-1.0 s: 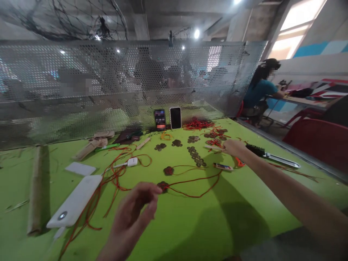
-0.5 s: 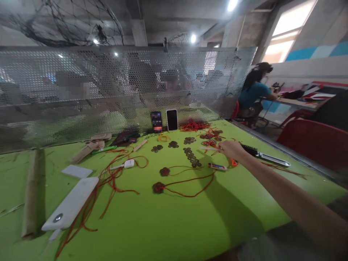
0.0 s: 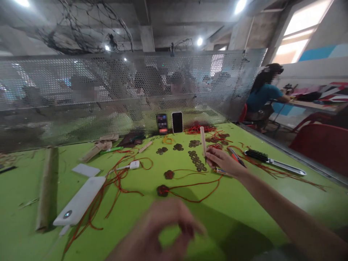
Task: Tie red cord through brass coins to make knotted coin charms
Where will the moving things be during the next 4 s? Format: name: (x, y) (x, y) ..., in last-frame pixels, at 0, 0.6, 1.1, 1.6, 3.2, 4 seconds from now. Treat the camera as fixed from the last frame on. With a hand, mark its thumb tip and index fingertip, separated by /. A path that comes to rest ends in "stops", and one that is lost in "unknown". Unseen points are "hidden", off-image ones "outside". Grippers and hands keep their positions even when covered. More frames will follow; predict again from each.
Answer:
pale wooden-handled craft tool: (203, 142) (186, 157) (192, 168) (189, 177) (204, 166) (210, 152)
left hand: (182, 208)/(193, 206) (176, 183)/(175, 181) (174, 187)/(176, 187) (178, 192)/(180, 187) (144, 152)/(142, 149) (161, 195)/(166, 190)
right hand: (205, 154)/(204, 159) (180, 169)/(179, 171) (181, 174)/(180, 176) (176, 182)/(176, 186) (192, 162)/(191, 165) (216, 155)/(216, 157)

